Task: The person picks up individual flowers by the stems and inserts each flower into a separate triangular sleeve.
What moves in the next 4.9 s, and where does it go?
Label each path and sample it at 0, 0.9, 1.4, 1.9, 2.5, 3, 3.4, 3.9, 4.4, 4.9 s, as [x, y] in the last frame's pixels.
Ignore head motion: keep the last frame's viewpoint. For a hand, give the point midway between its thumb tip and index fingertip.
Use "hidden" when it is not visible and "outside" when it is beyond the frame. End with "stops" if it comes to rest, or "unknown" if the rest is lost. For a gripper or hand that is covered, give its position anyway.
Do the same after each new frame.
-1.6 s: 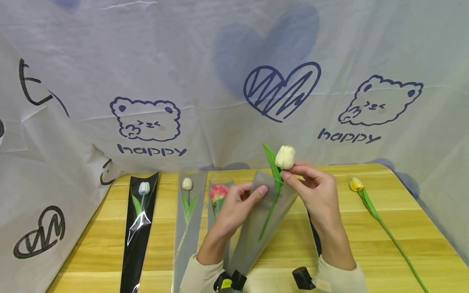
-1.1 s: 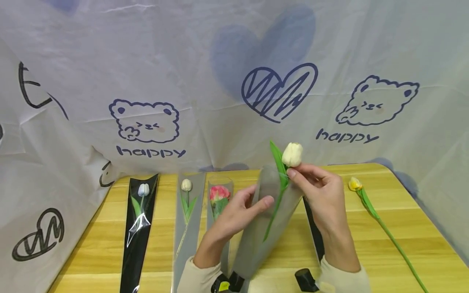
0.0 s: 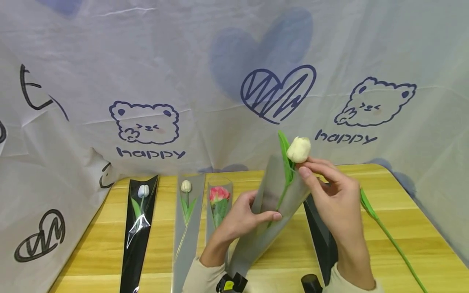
white tulip: [287, 182] [265, 176] [259, 171] [258, 175] [268, 171] [258, 177] [255, 177] [257, 179] [260, 185] [282, 178]
translucent gray sleeve: [270, 210] [274, 214] [260, 213] [253, 214] [263, 212] [269, 214] [270, 215] [257, 215] [256, 214] [282, 210]
left hand: [275, 203] [254, 184] [246, 181] [247, 175] [242, 175] [244, 176] [242, 175] [238, 173] [239, 171] [280, 206]
right hand: [297, 168] [293, 170] [290, 170] [280, 172] [287, 168] [282, 172] [279, 172] [284, 168] [279, 168] [298, 161]

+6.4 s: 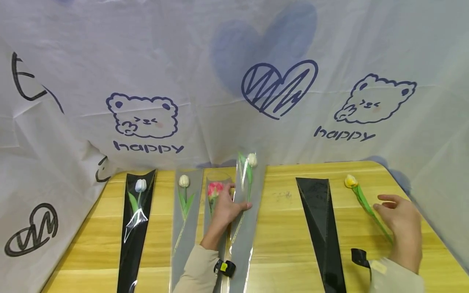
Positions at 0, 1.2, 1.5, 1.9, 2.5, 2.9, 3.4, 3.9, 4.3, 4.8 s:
white tulip: [249, 187] [255, 178] stops
translucent gray sleeve: [245, 216] [238, 236] stops
yellow tulip: [373, 215] [325, 212] [309, 211] [305, 211] [307, 206] [313, 199] [313, 198] [316, 184] [321, 172] [330, 164]
black sleeve: [322, 230] [322, 230] [299, 228] [302, 231] [297, 229] [286, 229] [255, 218] [259, 218] [259, 223] [255, 225]
left hand: [244, 193] [268, 201] [264, 196] [269, 199] [269, 203] [262, 189] [251, 186] [247, 180] [247, 183] [253, 190]
right hand: [370, 197] [315, 204] [301, 204] [296, 205] [297, 201] [302, 196] [304, 193] [306, 181] [308, 167] [315, 159]

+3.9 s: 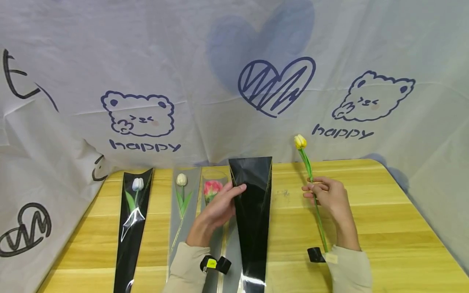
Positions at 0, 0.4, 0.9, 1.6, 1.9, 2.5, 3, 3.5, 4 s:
yellow tulip: [312, 183] [316, 171] [323, 162] [362, 149] [349, 150] [305, 154] [289, 163] [276, 174] [276, 181]
black sleeve: [253, 218] [252, 223] [249, 224] [249, 226] [248, 226] [250, 226] [255, 226] [252, 228] [250, 228]
left hand: [245, 178] [244, 181] [250, 189] [257, 195] [259, 196] [262, 197] [263, 199] [264, 189] [266, 195]
right hand: [304, 180] [305, 166] [312, 157] [340, 147] [332, 149] [293, 158] [280, 165] [269, 173] [299, 154]

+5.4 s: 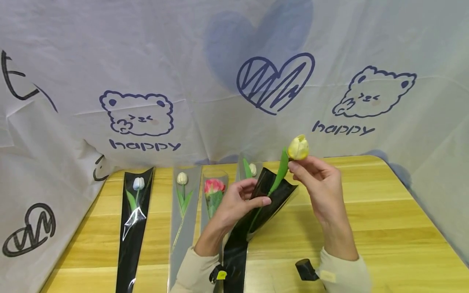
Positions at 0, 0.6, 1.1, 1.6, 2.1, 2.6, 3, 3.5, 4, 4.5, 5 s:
yellow tulip: [269, 196] [267, 197] [273, 201] [274, 198] [271, 202] [274, 201] [271, 199] [262, 194] [249, 190] [239, 192] hidden
black sleeve: [247, 225] [247, 223] [256, 222] [257, 207] [260, 207] [264, 208] [257, 202] [251, 210] [243, 203] [237, 211] hidden
left hand: [266, 192] [263, 185] [269, 188] [269, 199] [272, 207] [275, 198] [270, 191] [260, 187] [248, 173] [236, 177] unknown
right hand: [286, 162] [278, 170] [285, 169] [300, 168] [298, 176] [308, 174] [310, 168] [296, 161] [282, 164] [293, 163] unknown

